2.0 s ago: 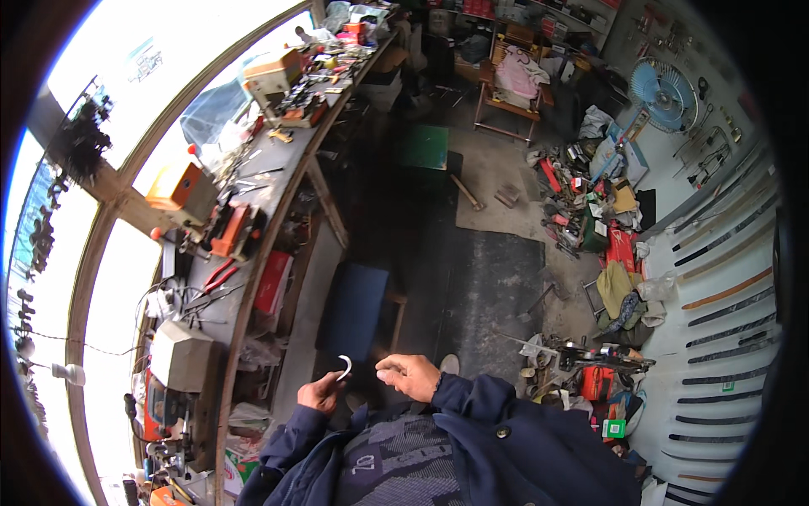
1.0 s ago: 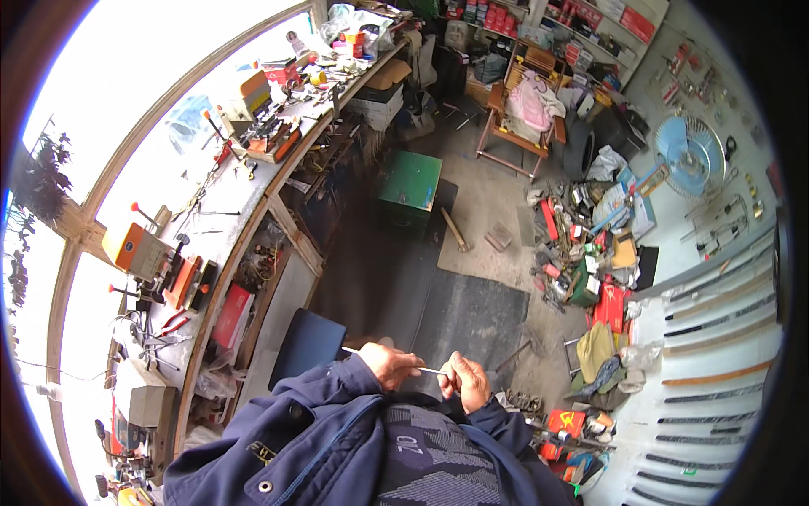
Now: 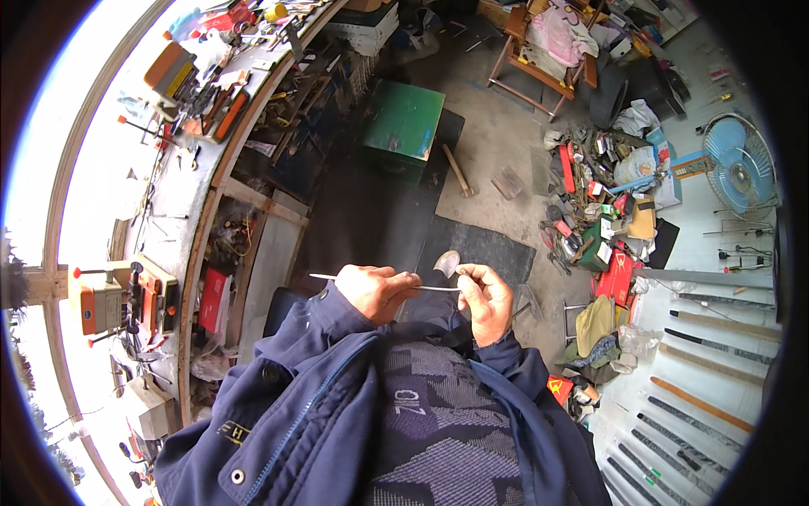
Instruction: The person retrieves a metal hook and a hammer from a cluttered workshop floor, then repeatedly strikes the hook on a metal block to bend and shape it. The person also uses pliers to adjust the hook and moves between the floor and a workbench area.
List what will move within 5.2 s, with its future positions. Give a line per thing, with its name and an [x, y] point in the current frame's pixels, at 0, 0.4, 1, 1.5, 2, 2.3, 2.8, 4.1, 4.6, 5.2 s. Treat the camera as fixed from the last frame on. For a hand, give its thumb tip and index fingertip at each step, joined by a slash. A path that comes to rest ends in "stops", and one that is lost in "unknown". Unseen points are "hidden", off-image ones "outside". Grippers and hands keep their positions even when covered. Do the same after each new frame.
silver metal hook rod: [412, 287] [500, 237] [548, 241] [540, 272] [562, 250] [569, 226] [556, 146] [585, 165] [550, 166] [505, 193]
left hand: [413, 294]/[417, 282] [501, 244]/[501, 236] [540, 244]/[540, 238] [542, 273]/[537, 267] [563, 251]/[562, 248] [563, 222]/[565, 220] [543, 139]/[545, 143] [575, 143]/[570, 145] [539, 106]/[535, 107] [513, 170]/[518, 176]
right hand: [464, 279]/[460, 270] [536, 226]/[535, 231] [574, 251]/[570, 259] [557, 279]/[544, 289] [571, 278]/[564, 270] [586, 251]/[580, 243] [565, 150]/[559, 145] [590, 166]/[584, 160] [553, 169]/[549, 164] [505, 195]/[505, 190]

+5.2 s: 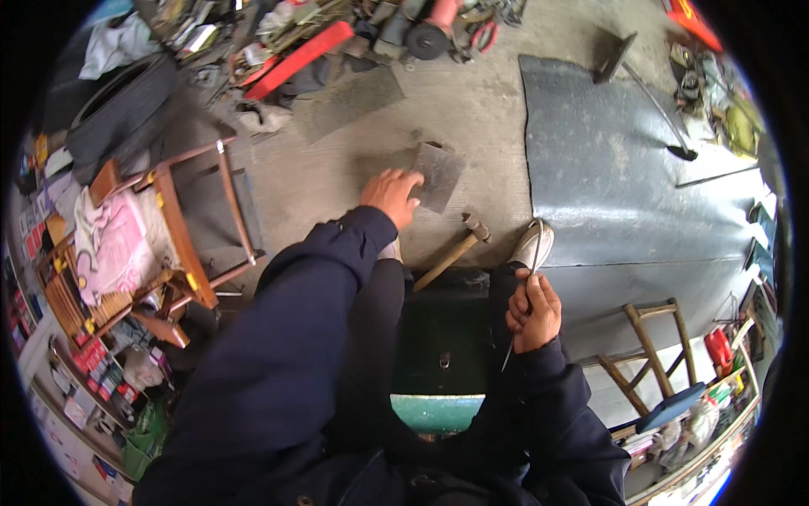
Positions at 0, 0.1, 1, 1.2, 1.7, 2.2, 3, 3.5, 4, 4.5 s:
silver metal hook rod: [532, 278] [535, 265] [583, 290] [575, 286] [558, 281] [554, 283] [451, 284] [423, 281] [414, 202] [402, 184]
steel rail anvil block: [435, 177] [441, 178] [416, 182] [409, 175] [415, 171] [382, 162] [390, 166] stops
left hand: [414, 202]/[417, 183] [435, 184]/[443, 157] [405, 191]/[413, 170] [402, 177]/[407, 154] [437, 152]/[421, 135] [366, 132]/[361, 133] [398, 250]/[409, 247] [359, 282]/[370, 278] [423, 351]/[423, 335] [391, 365]/[392, 348]
right hand: [535, 276]/[520, 275] [538, 266]/[525, 264] [581, 300]/[567, 291] [573, 298]/[559, 289] [559, 292]/[541, 284] [552, 292]/[536, 290] [452, 278]/[436, 283] [433, 295]/[433, 288] [416, 208]/[406, 214] [402, 186]/[394, 192]

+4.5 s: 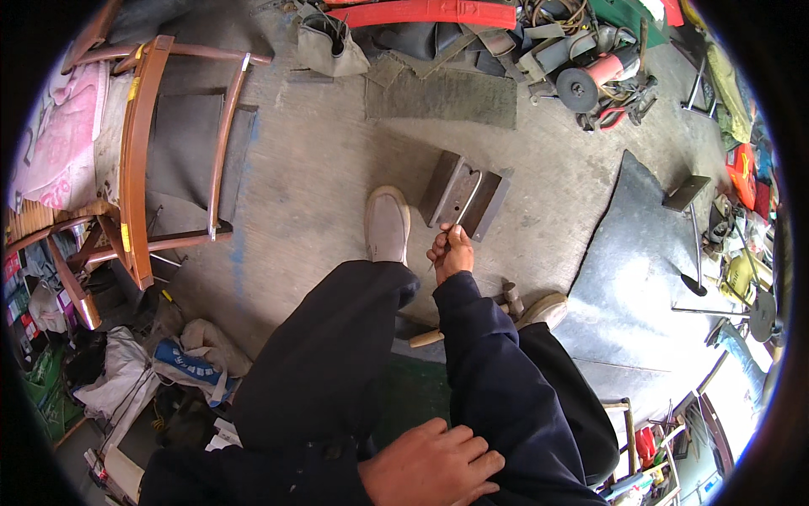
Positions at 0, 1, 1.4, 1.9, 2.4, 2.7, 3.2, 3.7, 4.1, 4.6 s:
silver metal hook rod: [458, 220] [462, 220] [508, 254] [598, 358] [590, 363] [593, 369] [605, 383] [597, 347] [565, 182] [526, 155]
steel rail anvil block: [464, 196] [464, 196] [464, 196] [464, 196] [456, 196] [449, 194] [482, 214] [478, 209] stops
left hand: [488, 490]/[489, 467] [502, 491]/[505, 471] [517, 452]/[518, 430] [437, 197]/[419, 172] [454, 173]/[455, 153] [449, 179]/[450, 160] [466, 205]/[475, 202] [451, 209]/[472, 193] [378, 248]/[383, 241] [387, 246]/[393, 241]
right hand: [457, 223]/[444, 226] [456, 225]/[448, 225] [501, 267]/[496, 261] [597, 373]/[572, 374] [591, 377]/[569, 375] [594, 387]/[572, 386] [603, 402]/[583, 395] [576, 365]/[573, 362] [549, 186]/[545, 191] [515, 154]/[512, 161]

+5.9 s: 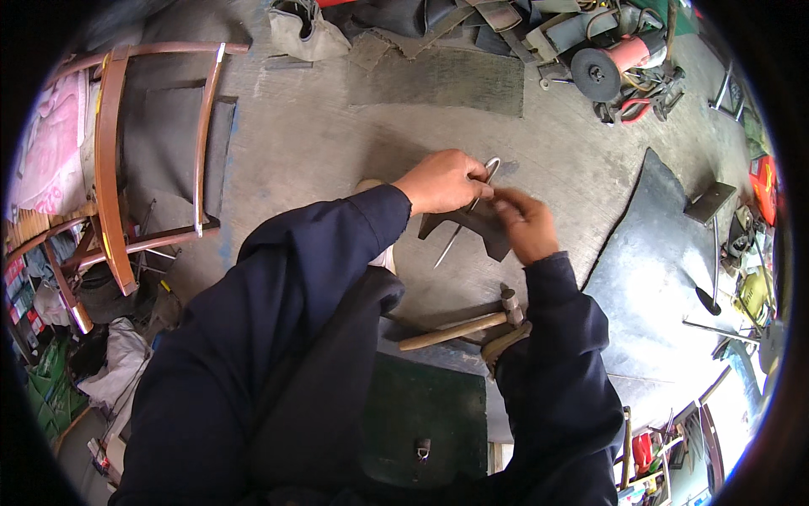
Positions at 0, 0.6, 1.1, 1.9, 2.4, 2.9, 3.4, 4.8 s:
silver metal hook rod: [468, 213] [451, 243] [450, 244] [453, 227] [447, 227] [448, 224] [464, 226] [460, 233]
wooden-handled hammer: [460, 330] [460, 330] [460, 330] [460, 330] [455, 320] [485, 358] [522, 310] [513, 287]
left hand: [489, 192]/[480, 186] [463, 193]/[472, 161] [437, 266]/[434, 252] [446, 239]/[450, 251] [445, 241]/[448, 250] [445, 239]/[446, 243] [456, 241]/[454, 241] [456, 243]/[454, 246]
right hand: [498, 198]/[494, 191] [485, 202]/[481, 206] [473, 205]/[471, 199] [508, 300]/[503, 299] [465, 310]/[473, 315] [501, 321]/[499, 325] [511, 296]/[524, 290] [502, 275]/[517, 271]

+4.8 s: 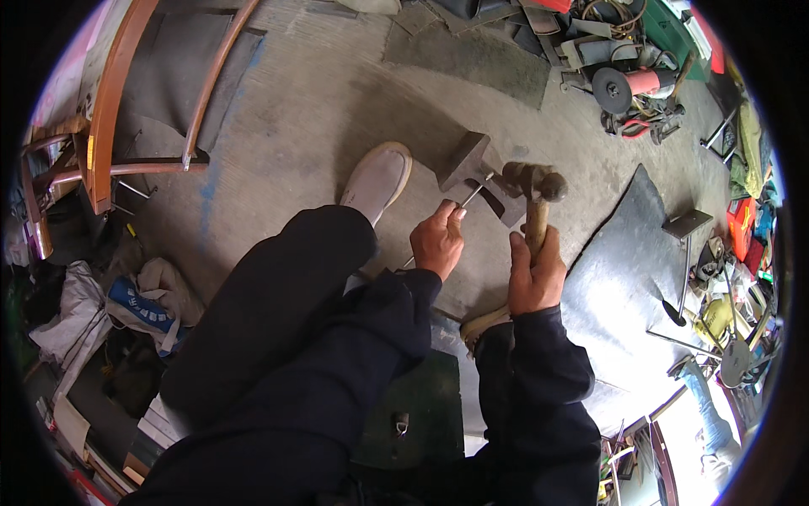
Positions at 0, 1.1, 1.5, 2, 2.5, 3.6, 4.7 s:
wooden-handled hammer: [535, 243] [536, 247] [524, 237] [514, 236] [547, 245] [516, 243] [523, 238]
right hand: [516, 238]/[527, 237] [517, 238]/[529, 239] [507, 234]/[518, 233] [497, 239]/[514, 236] [527, 236]/[537, 233] [497, 244]/[517, 236] [505, 236]/[519, 233]

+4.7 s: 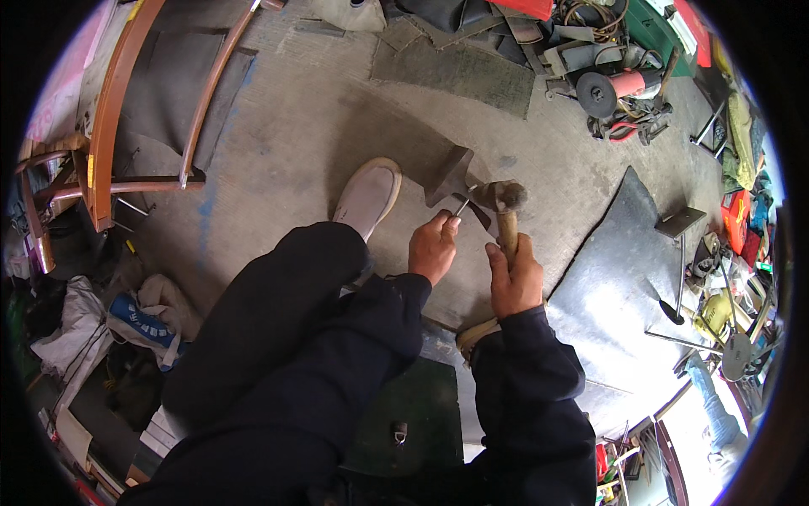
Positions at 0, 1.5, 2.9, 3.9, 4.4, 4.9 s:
wooden-handled hammer: [509, 248] [522, 258] [537, 233] [515, 242] [495, 250] [528, 295]
right hand: [493, 246]/[507, 242] [505, 251]/[516, 250] [518, 224]/[530, 220] [499, 237]/[514, 232] [481, 251]/[494, 248] [525, 268]/[524, 271]

